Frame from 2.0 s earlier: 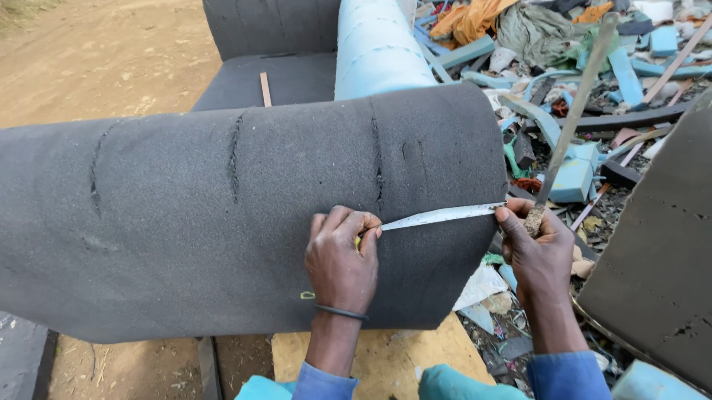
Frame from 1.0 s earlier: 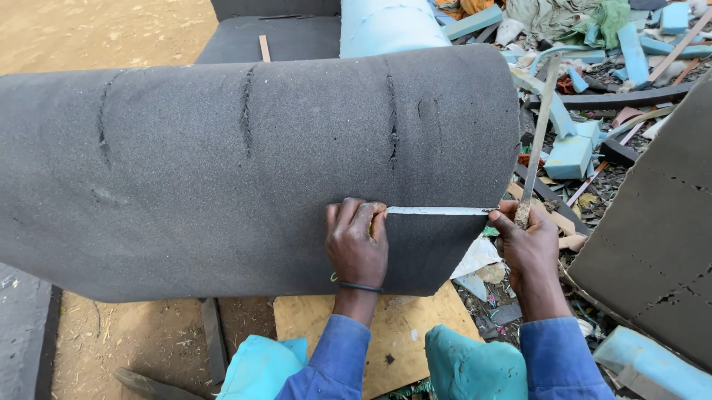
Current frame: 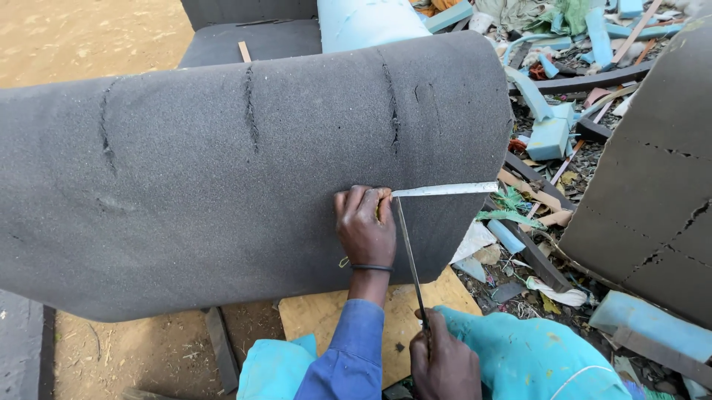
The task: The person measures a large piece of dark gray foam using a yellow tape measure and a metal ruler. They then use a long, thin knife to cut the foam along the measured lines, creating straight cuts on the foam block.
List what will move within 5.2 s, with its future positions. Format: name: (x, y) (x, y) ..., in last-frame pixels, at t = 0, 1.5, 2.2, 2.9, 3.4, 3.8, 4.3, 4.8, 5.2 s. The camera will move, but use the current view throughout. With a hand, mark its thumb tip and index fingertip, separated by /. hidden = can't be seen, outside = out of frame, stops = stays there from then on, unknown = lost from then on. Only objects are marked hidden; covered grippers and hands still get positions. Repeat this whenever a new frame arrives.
yellow tape measure: (432, 190) (428, 191) (428, 160) (429, 170) (436, 176) (427, 201) (409, 246) (406, 230) (409, 230)
long thin knife: (414, 272) (399, 254) (407, 245) (425, 253) (486, 274) (542, 272) (655, 270) (488, 253) (483, 242)
left hand: (389, 193)/(388, 195) (384, 190)/(385, 194) (383, 193)/(382, 192) (383, 198)/(383, 197) (382, 198)/(387, 194) (371, 215)/(378, 217) (362, 253)/(365, 252) (366, 242)/(366, 241) (368, 235)/(369, 236)
right hand: (420, 334)/(419, 315) (402, 285)/(399, 266) (408, 276)/(405, 258) (428, 284)/(418, 271) (485, 265)/(482, 265) unknown

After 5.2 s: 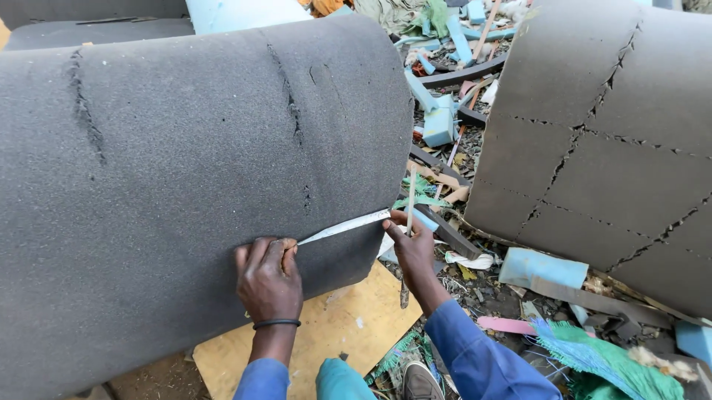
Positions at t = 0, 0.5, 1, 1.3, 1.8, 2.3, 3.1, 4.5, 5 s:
long thin knife: (408, 228) (410, 242) (410, 232) (407, 230) (403, 227) (404, 221) hidden (329, 282) (331, 290)
right hand: (378, 220)/(390, 211) (405, 219)/(398, 211) (389, 220)/(390, 217) (386, 224)/(390, 212) (383, 215)/(388, 210) (383, 215)/(392, 207) (365, 285)/(363, 296) (331, 301)/(329, 297) (330, 306)/(339, 316)

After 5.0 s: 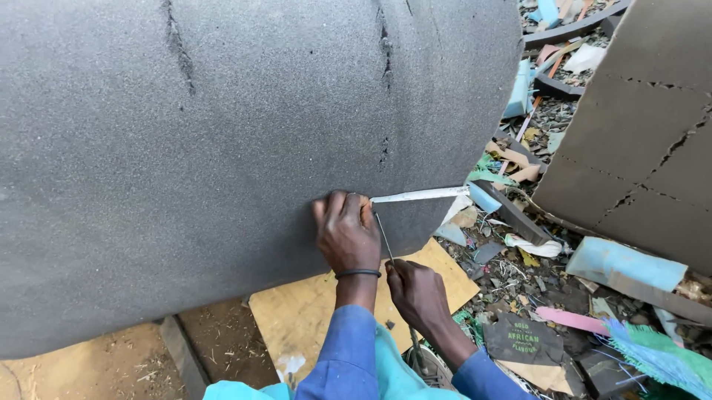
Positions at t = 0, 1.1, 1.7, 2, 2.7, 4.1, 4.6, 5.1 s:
yellow tape measure: (409, 197) (415, 188) (414, 187) (414, 187) (412, 188) (402, 244) (396, 253) (396, 250)
long thin knife: (390, 256) (387, 245) (385, 255) (384, 253) (405, 267) (485, 242) (477, 250) (474, 248)
left hand: (367, 204)/(364, 211) (366, 205)/(368, 206) (369, 200)/(367, 207) (368, 202)/(366, 207) (367, 205)/(366, 207) (362, 256)/(364, 259) (357, 267)/(359, 270) (359, 261)/(361, 261)
right hand: (389, 271)/(397, 283) (389, 261)/(384, 254) (388, 272)/(391, 284) (385, 268)/(388, 275) (407, 283)/(409, 303) (467, 225)/(451, 224) (446, 246)/(449, 234) (445, 241)/(442, 232)

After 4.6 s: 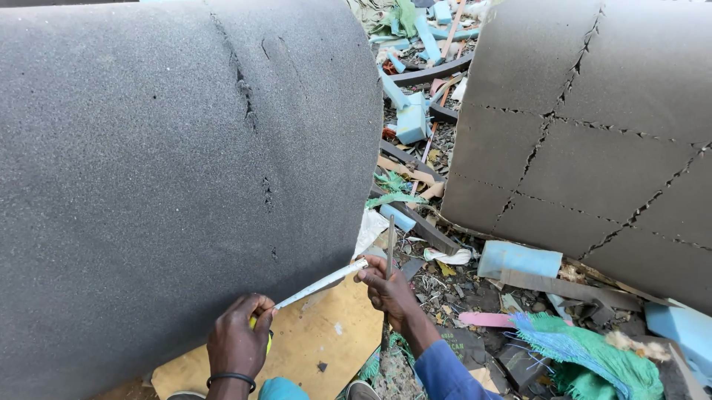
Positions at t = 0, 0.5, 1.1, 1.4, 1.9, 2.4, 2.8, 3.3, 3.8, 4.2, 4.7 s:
yellow tape measure: (310, 289) (310, 286) (326, 263) (319, 270) (311, 271) (312, 269) (315, 270) (314, 270) (314, 270) (320, 260) (300, 265)
long thin knife: (388, 272) (386, 270) (390, 250) (386, 257) (380, 260) (343, 311) (323, 315) (304, 319) (300, 309) (300, 309) (303, 316)
left hand: (270, 312)/(272, 315) (271, 305)/(274, 305) (290, 285)/(289, 285) (286, 290)/(285, 291) (279, 289)/(279, 294) (278, 290)/(280, 290) (279, 288)/(281, 289) (280, 290)/(279, 291) (279, 289)/(278, 291) (282, 285)/(281, 285) (257, 293)/(256, 295)
right hand: (358, 273)/(362, 260) (358, 268)/(355, 259) (365, 244)/(366, 234) (360, 252)/(363, 244) (352, 254)/(360, 247) (344, 320)/(341, 333) (322, 322)/(321, 317) (307, 329)/(308, 326) (306, 322)/(308, 323) (308, 325)/(313, 325) (309, 332)/(315, 333)

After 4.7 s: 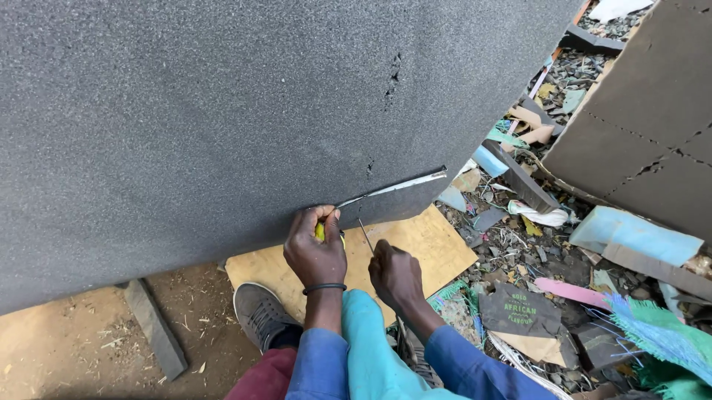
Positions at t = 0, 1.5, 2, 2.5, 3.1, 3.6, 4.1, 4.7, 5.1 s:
yellow tape measure: (384, 190) (383, 237) (380, 225) (383, 226) (379, 219) (379, 219) (378, 219) (380, 218) (384, 218)
long thin knife: (370, 244) (456, 232) (441, 238) (440, 231) (443, 226) (443, 225) (428, 235) (382, 243) (357, 248)
left hand: (334, 211)/(333, 213) (348, 251)/(348, 249) (344, 241)/(346, 233) (352, 239)/(352, 234) (344, 232)/(344, 228) stops
right hand: (374, 262)/(380, 263) (433, 223)/(424, 218) (423, 218)/(423, 215) (426, 208)/(430, 203) (423, 210)/(428, 208) (422, 212)/(426, 210) (422, 238)/(421, 251) (366, 267)/(367, 261) (362, 260)/(363, 257)

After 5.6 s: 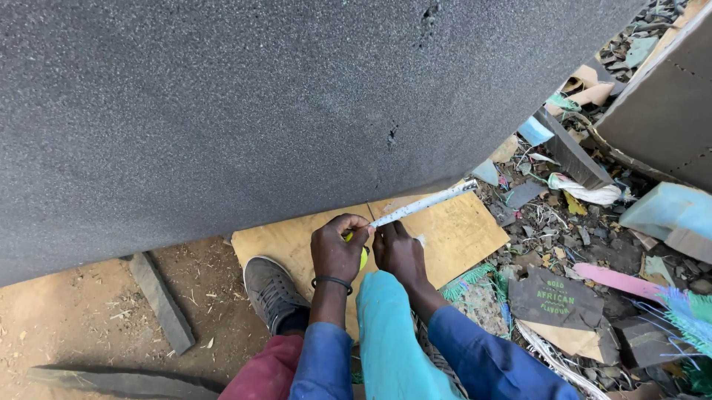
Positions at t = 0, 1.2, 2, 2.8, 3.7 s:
yellow tape measure: (407, 209) (399, 208) (411, 193) outside outside
long thin knife: (373, 217) (377, 213) (492, 216) hidden hidden
left hand: (369, 229)/(368, 227) (360, 230)/(358, 229) (358, 220)/(357, 223) outside outside
right hand: (378, 233)/(380, 232) (381, 229)/(382, 228) (497, 226)/(490, 219) unknown

